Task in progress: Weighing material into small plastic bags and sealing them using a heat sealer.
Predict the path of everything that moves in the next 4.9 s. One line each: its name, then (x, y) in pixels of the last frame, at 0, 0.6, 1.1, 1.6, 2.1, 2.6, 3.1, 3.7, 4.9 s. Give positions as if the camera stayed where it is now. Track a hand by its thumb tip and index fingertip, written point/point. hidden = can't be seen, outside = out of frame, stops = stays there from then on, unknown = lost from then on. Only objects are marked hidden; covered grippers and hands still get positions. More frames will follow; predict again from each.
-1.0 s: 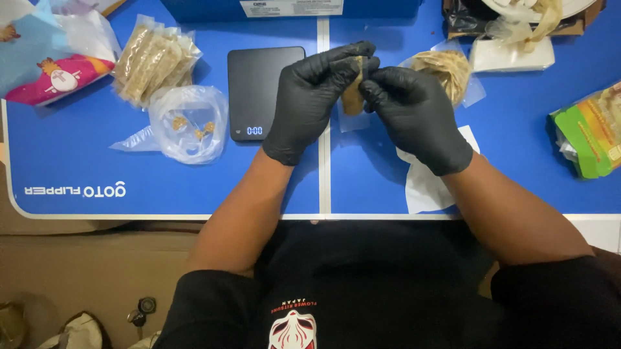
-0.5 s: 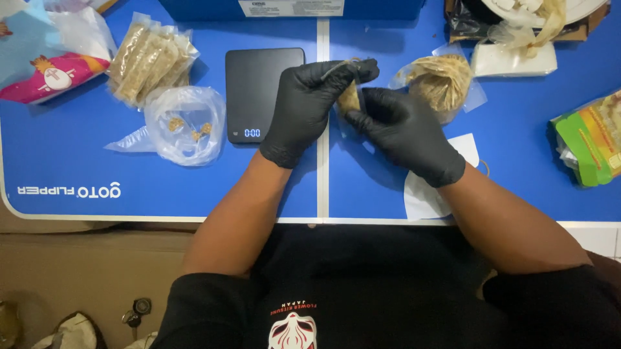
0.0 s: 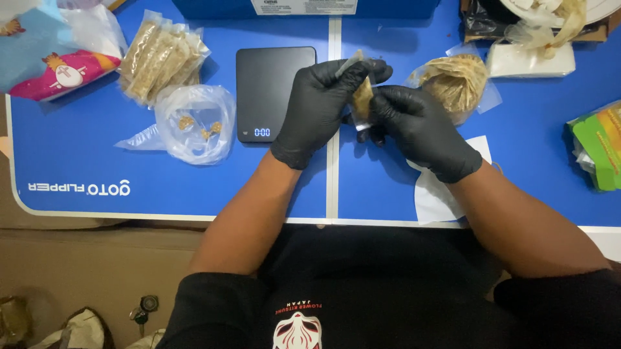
small clear plastic bag of brown material: (361, 90) (364, 84) (366, 83) (371, 84) (372, 86) (370, 83) (354, 74) (366, 96) (345, 65)
white tissue: (445, 186) (445, 186) (445, 186) (445, 186) (445, 186) (445, 186) (445, 186) (423, 65) (384, 81)
left hand: (367, 70)/(380, 68) (380, 63)/(386, 74) (379, 61)/(385, 79) (382, 63)/(387, 83) (378, 71)/(386, 77) (371, 69)/(392, 74) (356, 59)/(382, 67) (359, 94)/(385, 104) (373, 71)/(356, 35)
right hand: (371, 100)/(362, 120) (375, 94)/(363, 112) (379, 91)/(364, 104) (362, 103)/(357, 113) (350, 106)/(359, 131) (362, 111)/(356, 120) (423, 167)/(434, 130) (437, 70)/(434, 30) (377, 87)/(376, 77)

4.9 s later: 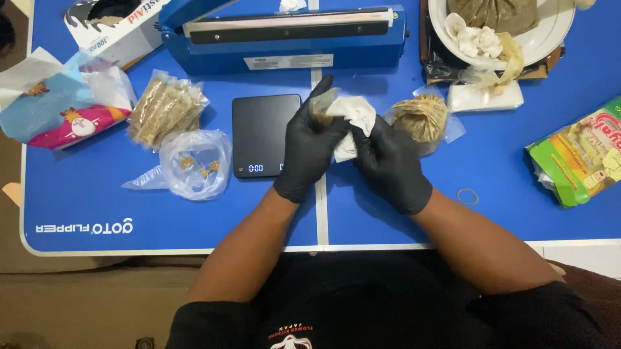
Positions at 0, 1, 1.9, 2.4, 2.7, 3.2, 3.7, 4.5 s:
small clear plastic bag of brown material: (323, 108) (342, 107) (354, 126) (348, 113) (348, 104) (339, 116) (342, 114) (352, 124)
white tissue: (353, 120) (316, 175) stops
left hand: (347, 112)/(331, 83) (334, 108)/(342, 91) (349, 112)/(348, 109) (340, 107)/(340, 103) (343, 104)/(341, 95) (356, 110)/(356, 109) (357, 118)/(360, 118) (360, 122)/(354, 129)
right hand: (351, 125)/(351, 116) (330, 138)/(330, 139) (371, 113)/(371, 116) (355, 115)/(358, 107) (332, 136)/(333, 137) (332, 141)/(333, 136) (334, 143)/(340, 147) (366, 118)/(364, 111)

